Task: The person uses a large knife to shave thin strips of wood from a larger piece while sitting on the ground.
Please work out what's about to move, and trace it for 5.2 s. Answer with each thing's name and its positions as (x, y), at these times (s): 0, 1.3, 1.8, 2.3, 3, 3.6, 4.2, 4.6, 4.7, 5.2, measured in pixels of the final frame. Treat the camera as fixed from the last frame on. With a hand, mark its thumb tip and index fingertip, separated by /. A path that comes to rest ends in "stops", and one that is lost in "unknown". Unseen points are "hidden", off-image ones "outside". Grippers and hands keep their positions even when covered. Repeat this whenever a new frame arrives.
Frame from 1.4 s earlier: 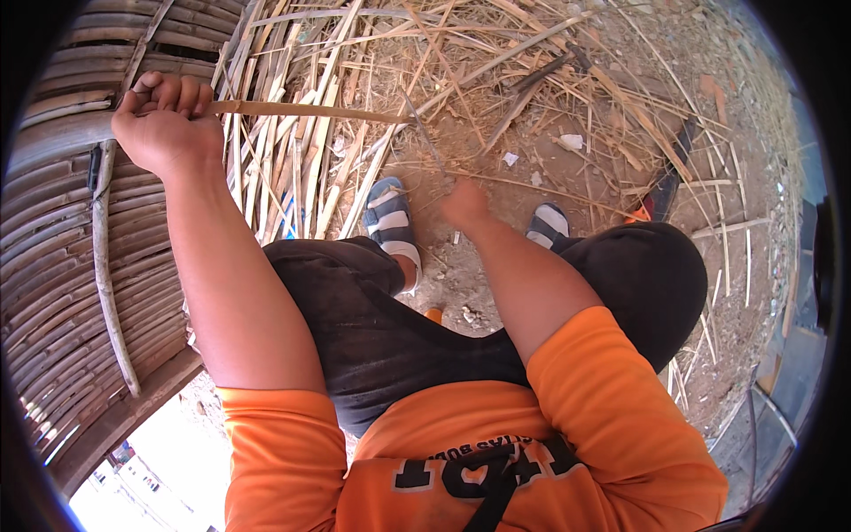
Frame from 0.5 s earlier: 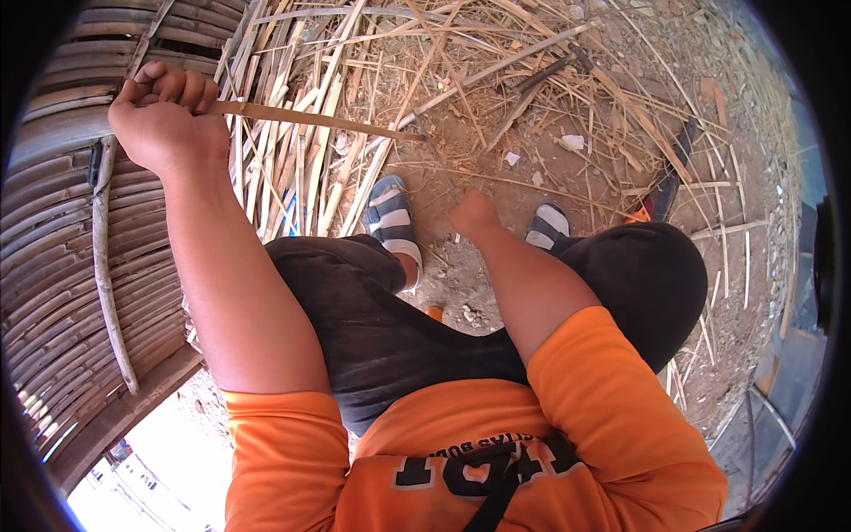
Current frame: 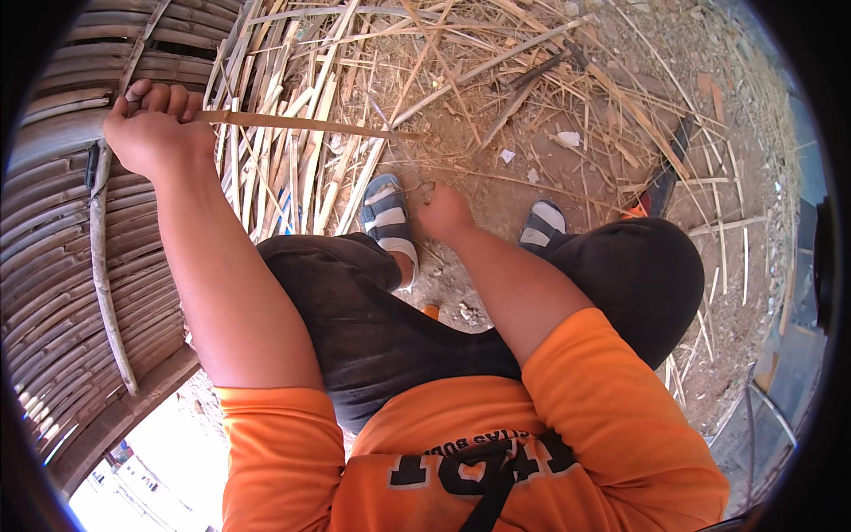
large knife (machete): (407, 149) (417, 142) (423, 151) (422, 67) (670, 57) (717, 39) (722, 67) (708, 55) (702, 48) (688, 37)
thin tan bamboo strip: (286, 122) (290, 116) (288, 118) (296, 103) hidden (217, 186) stops
left hand: (127, 102)/(149, 84) (119, 89)/(161, 63) (118, 93)/(160, 66) (131, 53)/(176, 29) unknown
right hand: (419, 202)/(432, 186) (424, 200)/(436, 184) (428, 209)/(440, 195) (420, 130)/(423, 134) (635, 124)/(641, 124) (681, 110)/(682, 107) (703, 112)/(705, 120) (689, 95)/(693, 99) (681, 90)/(687, 96) (668, 84)/(675, 92)

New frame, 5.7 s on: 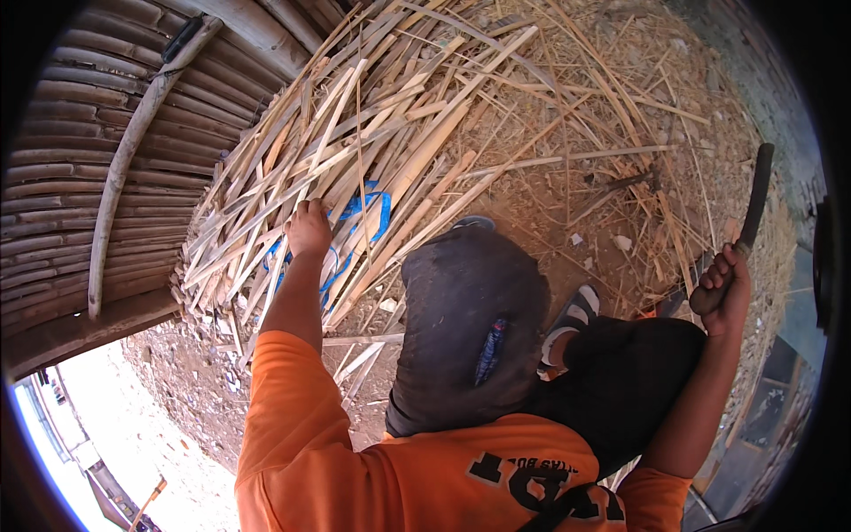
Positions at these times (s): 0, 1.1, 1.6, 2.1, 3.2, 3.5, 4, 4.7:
large knife (machete): (753, 219) (748, 209) (744, 205) (749, 206) (797, 235) (792, 231) (581, 293) (622, 194)
long pale bamboo strip: hidden (299, 165) (307, 154) (280, 129) (673, 244) (665, 240) (587, 202) (556, 224)
left hand: (323, 210)/(317, 204) (312, 206)/(301, 185) (314, 180)/(305, 174) (282, 162)/(288, 141) (473, 320)/(451, 254) (446, 329)/(413, 305) (447, 378)/(416, 377) (438, 380)/(408, 385)
right hand: (728, 245)/(729, 251) (724, 241)/(726, 254) (719, 239)/(719, 243) (720, 241)/(719, 247) (758, 239)/(756, 242) (762, 240)/(754, 236) (641, 303)/(653, 286) (654, 266)/(659, 246)

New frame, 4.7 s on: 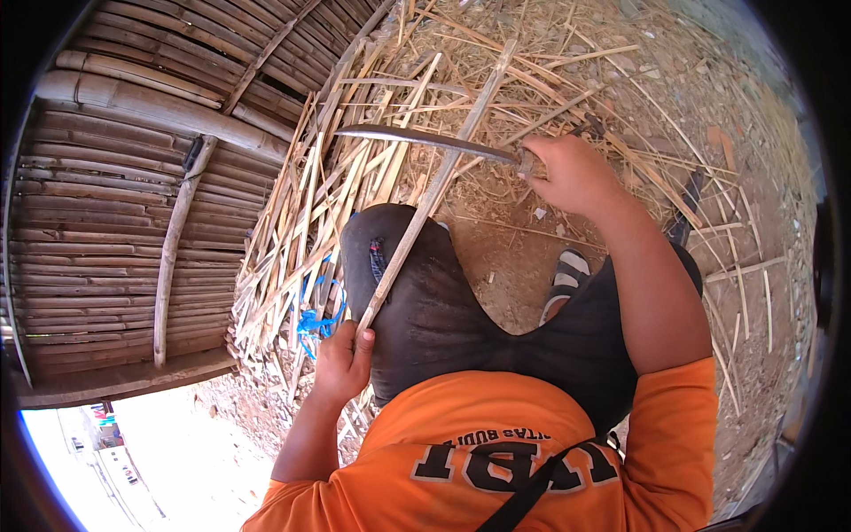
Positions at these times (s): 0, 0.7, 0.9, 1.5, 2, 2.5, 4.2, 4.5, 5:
large knife (machete): (455, 144) (408, 233) (435, 145) (459, 103) (463, 93) (469, 83) (409, 253) (461, 87) (491, 58)
long pale bamboo strip: (433, 193) (436, 199) (438, 191) (442, 178) (435, 172) (432, 172) (435, 169) (414, 153) (412, 151)
left hand: (369, 331)/(358, 345) (374, 331)/(362, 345) (375, 330)/(363, 344) (372, 328)/(361, 342) (372, 328)/(362, 343) (370, 326)/(361, 338) (362, 333)/(352, 344) (342, 334)/(334, 344) (329, 338)/(323, 340)
right hand: (532, 184)/(526, 165) (500, 225)/(489, 203) (507, 188)/(505, 167) (520, 167)/(515, 148) (528, 160)/(523, 137) (533, 151)/(530, 136) (490, 215)/(485, 202) (542, 148)/(543, 134) (566, 131)/(569, 109)

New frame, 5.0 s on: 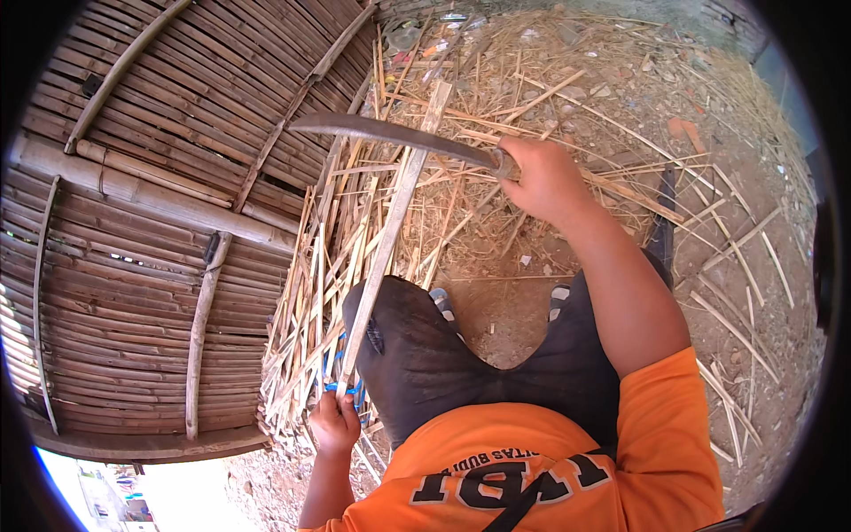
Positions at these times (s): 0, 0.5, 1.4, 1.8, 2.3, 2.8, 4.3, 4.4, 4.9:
large knife (machete): (425, 141) (426, 159) (408, 282) (396, 304) (395, 315) (399, 298) (398, 295) (406, 205) (415, 234)
long pale bamboo strip: (392, 229) (390, 236) (415, 258) (428, 264) (424, 263) (427, 255) (425, 251) (409, 248) (416, 248)
left hand: (343, 393)/(339, 396) (358, 388)/(352, 399) (373, 395)/(371, 402) (370, 392)/(369, 407) (373, 390)/(372, 404) stops
right hand: (500, 182)/(498, 163) (509, 183)/(506, 161) (484, 255)/(474, 243) (471, 271)/(459, 264) (460, 279)/(452, 264) (471, 263)/(460, 247) (463, 247)/(459, 241) (473, 219)/(472, 215) (489, 237)/(481, 226)

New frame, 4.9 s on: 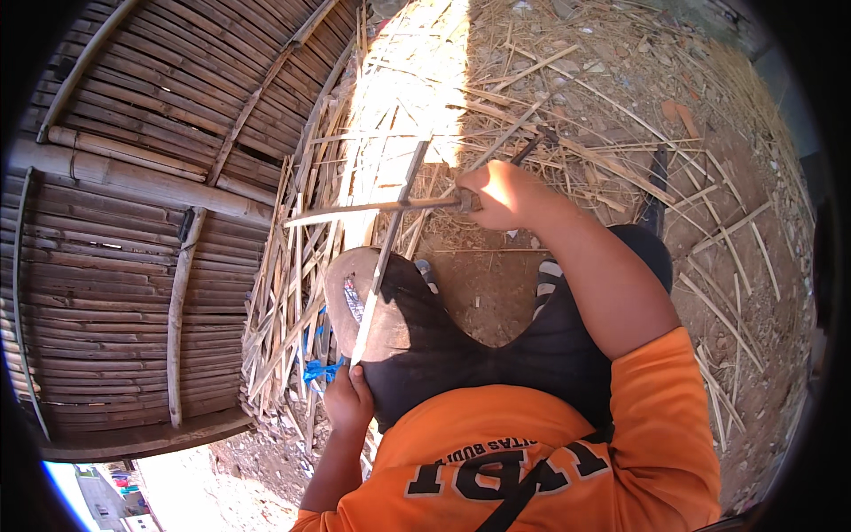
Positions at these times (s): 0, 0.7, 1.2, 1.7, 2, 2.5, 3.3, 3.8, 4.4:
large knife (machete): (396, 205) (399, 197) (392, 228) (376, 270) (386, 258) (386, 206) (419, 176) (417, 173) (422, 150)
long pale bamboo strip: (396, 219) (409, 226) (417, 230) (413, 237) (415, 219) (395, 232) (412, 252) (406, 248) (412, 239)
right hand: (477, 208)/(468, 197) (481, 212)/(472, 189) (476, 236)/(463, 215) (456, 266)/(446, 254) (462, 253)/(456, 245) (465, 227)/(453, 210) (477, 220)/(469, 205) (472, 218)/(467, 204) (478, 197)/(480, 177)

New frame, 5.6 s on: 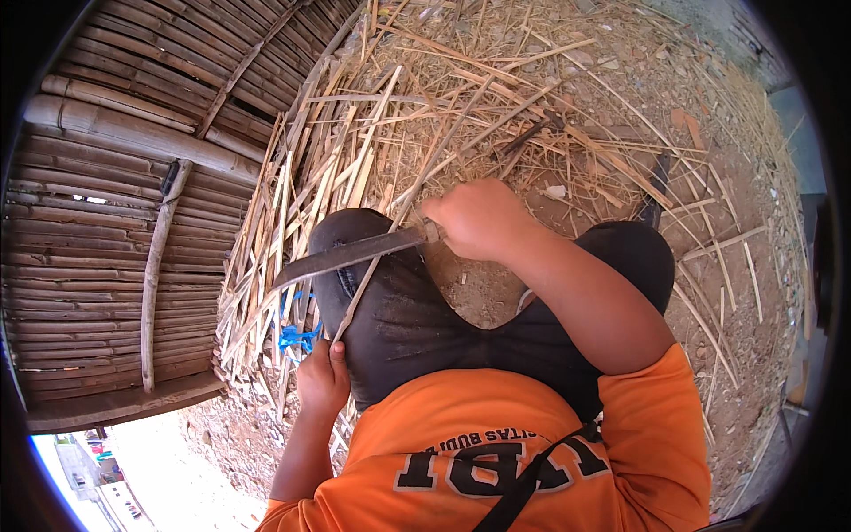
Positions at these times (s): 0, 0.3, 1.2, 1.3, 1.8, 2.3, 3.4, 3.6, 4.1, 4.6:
large knife (machete): (370, 247) (378, 173) (389, 162) (368, 216) (415, 115) (386, 155) (391, 126) (382, 151) (526, 45) (609, 56)
long pale bamboo strip: (406, 209) (401, 198) (387, 191) (392, 193) (389, 192) (384, 184) (387, 178) (393, 171) (446, 130) (413, 142)
left hand: (340, 340)/(334, 356) (336, 339)/(334, 360) (335, 339)/(338, 355) (335, 342)/(337, 359) (335, 341)/(339, 356) (331, 344)/(338, 370) (338, 314)/(346, 352) (342, 291)/(350, 333) (375, 219)/(351, 221) (374, 330)/(369, 287)
right hand: (460, 221)/(451, 205) (452, 203)/(447, 185) (461, 194)/(460, 181) (453, 209)/(450, 194) (480, 165)/(481, 143) (470, 176)/(466, 153) (483, 160)/(478, 135) (476, 171)/(470, 139) (477, 97)/(491, 106) (537, 68)/(543, 70)

